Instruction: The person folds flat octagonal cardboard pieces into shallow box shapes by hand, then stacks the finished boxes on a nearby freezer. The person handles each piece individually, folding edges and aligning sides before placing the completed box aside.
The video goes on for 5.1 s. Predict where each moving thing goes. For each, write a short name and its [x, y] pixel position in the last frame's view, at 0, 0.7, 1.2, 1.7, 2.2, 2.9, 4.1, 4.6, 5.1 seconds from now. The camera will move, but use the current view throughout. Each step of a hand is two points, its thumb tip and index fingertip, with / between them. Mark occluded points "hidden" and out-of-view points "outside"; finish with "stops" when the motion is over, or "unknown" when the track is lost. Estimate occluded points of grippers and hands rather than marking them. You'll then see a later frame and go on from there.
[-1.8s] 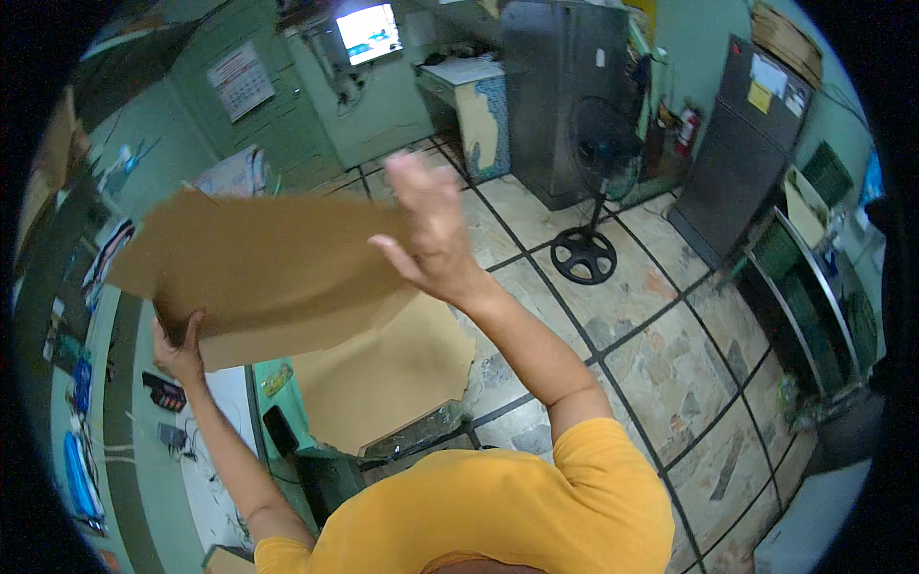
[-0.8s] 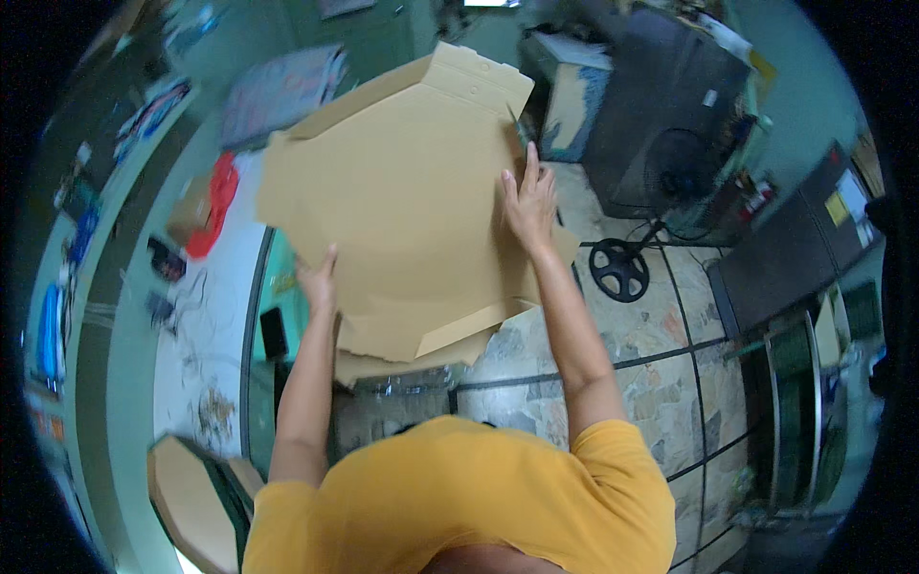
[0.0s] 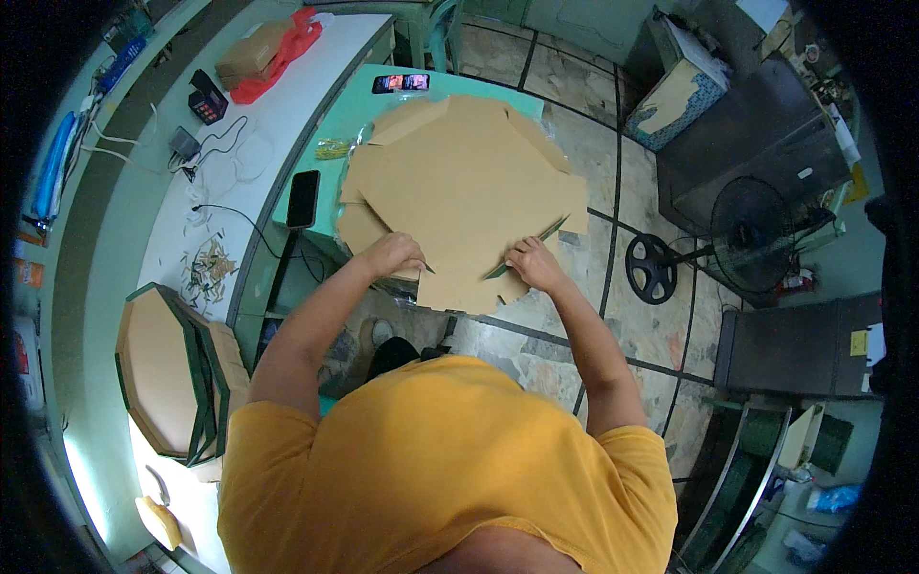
octagonal cardboard box blank with green edges: [462, 198] [460, 195] [463, 184] [463, 186] [446, 189] [464, 138] [226, 121] [238, 146] [374, 147]
left hand: [421, 269]/[420, 262] [424, 287]/[430, 259] [431, 252]/[429, 248] [439, 275]/[437, 260] [431, 281]/[428, 284] [373, 232]/[366, 219] [177, 216]/[178, 208] [168, 227]/[181, 223] [198, 245]/[194, 248]
right hand: [512, 265]/[510, 258] [498, 311]/[501, 261] [494, 251]/[500, 253] [485, 282]/[489, 268] [448, 291]/[452, 285] [569, 201]/[563, 190] [316, 135]/[323, 124] [315, 155]/[320, 149] [441, 196]/[442, 199]

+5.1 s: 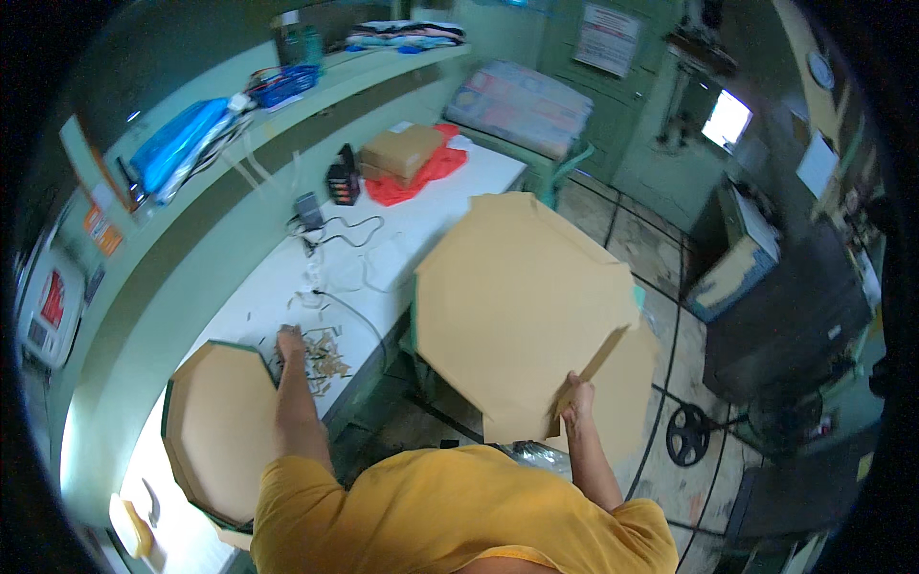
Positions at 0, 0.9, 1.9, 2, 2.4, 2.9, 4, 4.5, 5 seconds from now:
octagonal cardboard box blank with green edges: [520, 313] [578, 368] [580, 363] [580, 363] [580, 359] [580, 359] [545, 291] [391, 257] [350, 249]
left hand: [301, 325]/[294, 326] [513, 416]/[514, 408] [522, 436]/[528, 415] [524, 425]/[525, 409] [535, 407]/[530, 400] [526, 420]/[522, 410] [442, 366]/[438, 353] [314, 328]/[305, 328] [276, 315]/[275, 311]
right hand: [568, 373]/[568, 377] [595, 434]/[596, 426] [572, 450]/[588, 422] [577, 439]/[588, 423] [578, 422]/[582, 415] [562, 438]/[564, 431] [645, 357]/[642, 336] [468, 305]/[473, 293] [440, 288]/[446, 275]

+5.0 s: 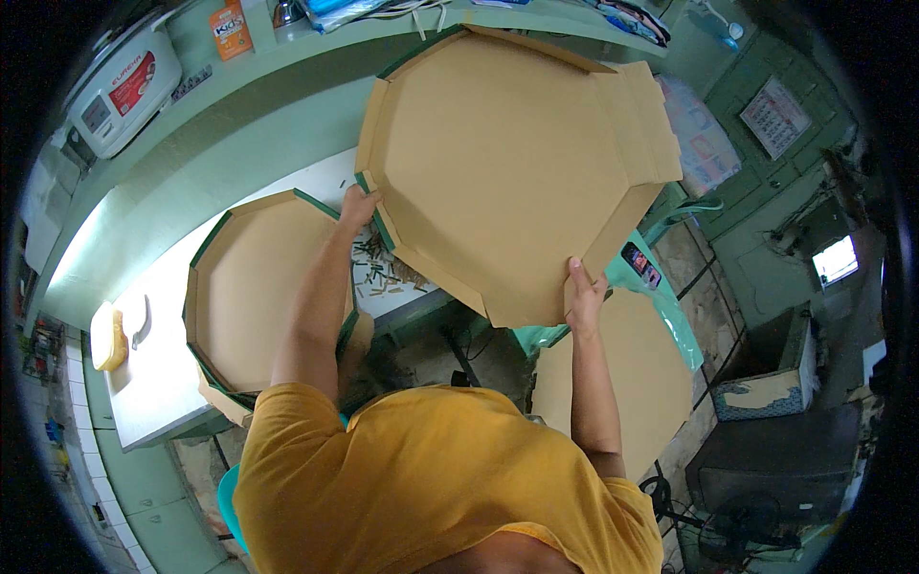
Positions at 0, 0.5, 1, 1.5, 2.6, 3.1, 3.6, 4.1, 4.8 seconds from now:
octagonal cardboard box blank with green edges: [500, 172] [518, 190] [524, 199] [581, 271] [621, 409] [622, 404] [626, 404] stops
left hand: [380, 195]/[379, 190] [389, 188]/[388, 186] [388, 174]/[392, 181] [402, 221]/[391, 213] [553, 429]/[557, 424] [553, 428]/[559, 422] [549, 446]/[565, 426] [570, 428]/[574, 418] [563, 443]/[562, 431]
right hand: [575, 258]/[581, 249] [588, 279]/[593, 269] [591, 285]/[593, 278] [619, 355]/[614, 359] [598, 477]/[602, 468] [586, 480]/[602, 460] [582, 477]/[604, 461] [591, 460]/[600, 452] [574, 461]/[580, 456]

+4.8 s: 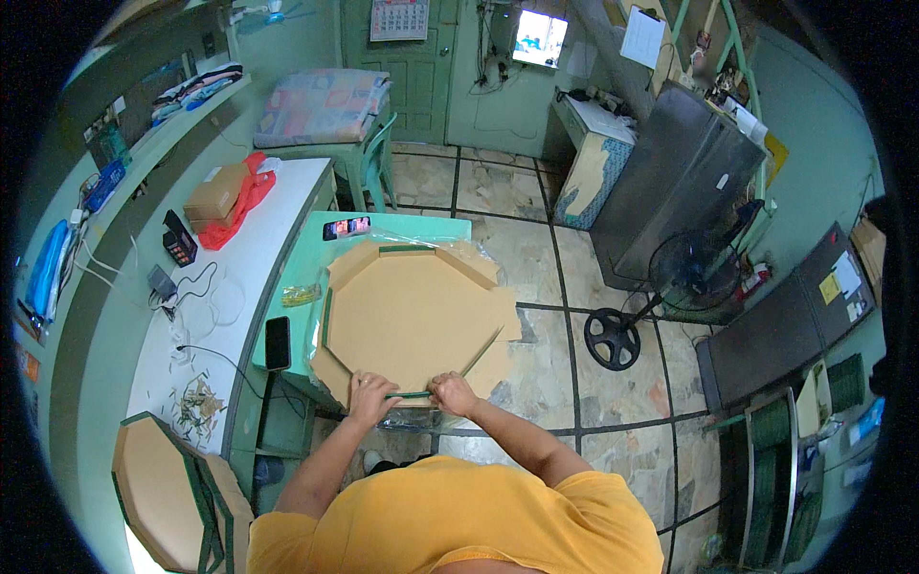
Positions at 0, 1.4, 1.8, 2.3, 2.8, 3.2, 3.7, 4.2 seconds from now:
octagonal cardboard box blank with green edges: [412, 319] [255, 291] [192, 290] [199, 278] [242, 305] [411, 308] [422, 319] [423, 319]
left hand: [400, 401]/[390, 395] [214, 366]/[214, 366] [164, 359]/[166, 360] [170, 350]/[169, 347] [174, 355]/[174, 358] [221, 322]/[218, 319] [380, 386]/[382, 378] [389, 382]/[387, 377]
right hand: [435, 400]/[435, 392] [312, 305]/[313, 292] [244, 291]/[244, 275] [252, 282]/[249, 265] [302, 302]/[300, 304] [471, 345]/[467, 344] [464, 389]/[461, 379] [454, 377]/[454, 375]

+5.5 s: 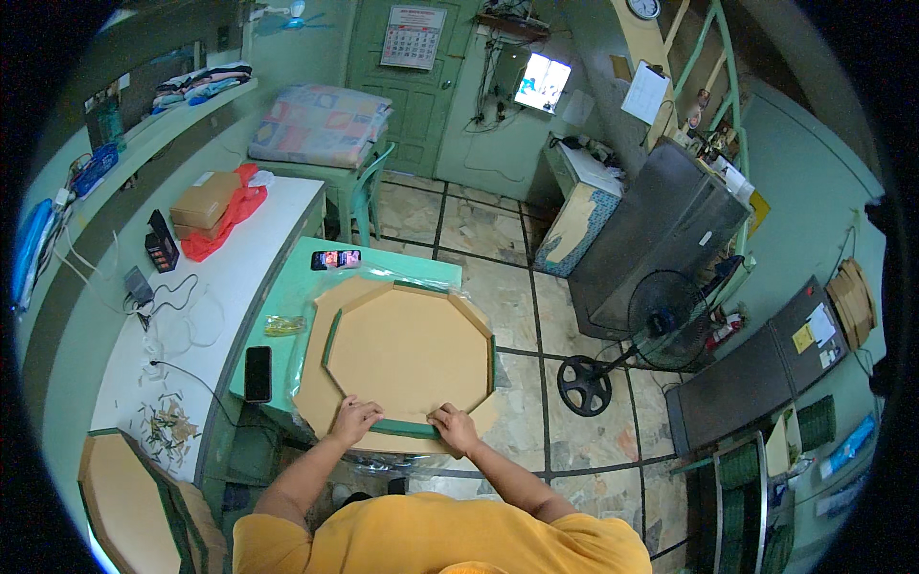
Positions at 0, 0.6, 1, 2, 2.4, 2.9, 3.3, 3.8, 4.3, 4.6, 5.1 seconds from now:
octagonal cardboard box blank with green edges: [409, 354] [408, 360] [361, 336] [257, 327] [198, 304] [177, 292] [186, 300] [167, 308] [102, 426] [115, 494] [118, 498]
flat octagonal cardboard box blank: [417, 367] [417, 367] [417, 367] [417, 367] [417, 367] [417, 367] [417, 367] [417, 367] [417, 367] [398, 368] [387, 367]
left hand: [384, 421]/[381, 411] [381, 434]/[375, 426] [353, 424]/[357, 422] [213, 403]/[214, 401] [141, 369]/[147, 380] [144, 366]/[145, 361] [143, 366]/[146, 364] [126, 374]/[132, 380] [96, 467]/[100, 467] [102, 537]/[103, 541] [273, 368]/[275, 366]
right hand: [428, 424]/[433, 414] [420, 439]/[424, 433] [374, 451]/[374, 440] [336, 363]/[332, 347] [268, 329]/[266, 319] [249, 312]/[249, 303] [252, 318]/[252, 308] [221, 334]/[232, 307] [433, 354]/[430, 354] [494, 379]/[497, 382] [473, 391]/[487, 382]

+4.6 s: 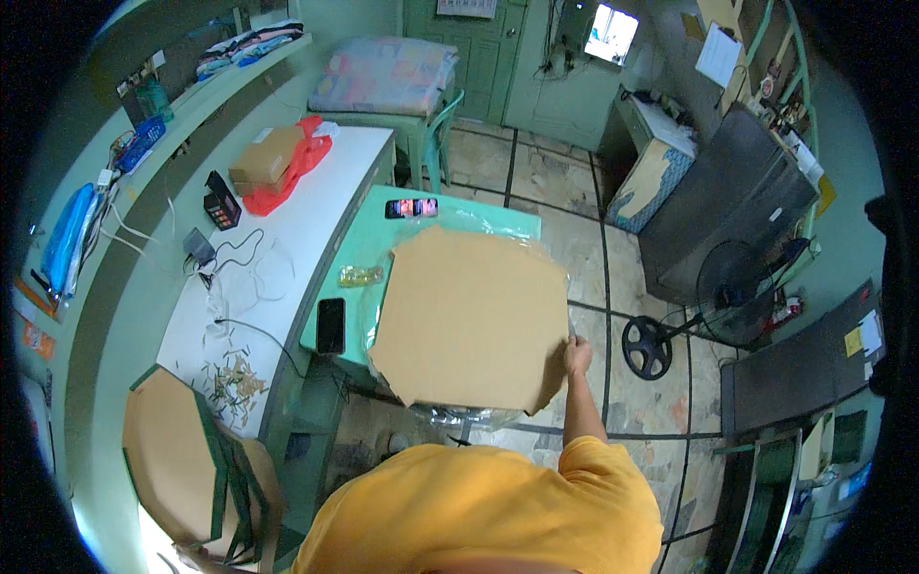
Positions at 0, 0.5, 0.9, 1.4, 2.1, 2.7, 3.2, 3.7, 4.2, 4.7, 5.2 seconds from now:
flat octagonal cardboard box blank: [471, 319] [461, 318] [452, 318] [457, 335] [479, 223] [485, 224] [489, 253] [473, 315] [473, 322] [477, 319] [478, 312]
left hand: [155, 503]/[156, 506] [348, 321]/[350, 319] [374, 310]/[370, 315] [371, 304]/[366, 317] [400, 262]/[388, 251] [362, 233]/[319, 198] [419, 276]/[393, 255] [412, 341]/[391, 324] [444, 389]/[441, 385] [451, 396]/[451, 383] [450, 395]/[449, 380]
right hand: [570, 337]/[572, 339] [548, 348]/[562, 338] [542, 339]/[550, 334] [563, 354]/[561, 349] [608, 268]/[631, 253] [630, 275]/[623, 268] [608, 269]/[648, 252] [542, 384]/[527, 360] [521, 378]/[517, 374] [523, 415]/[516, 377] [514, 393]/[520, 379]

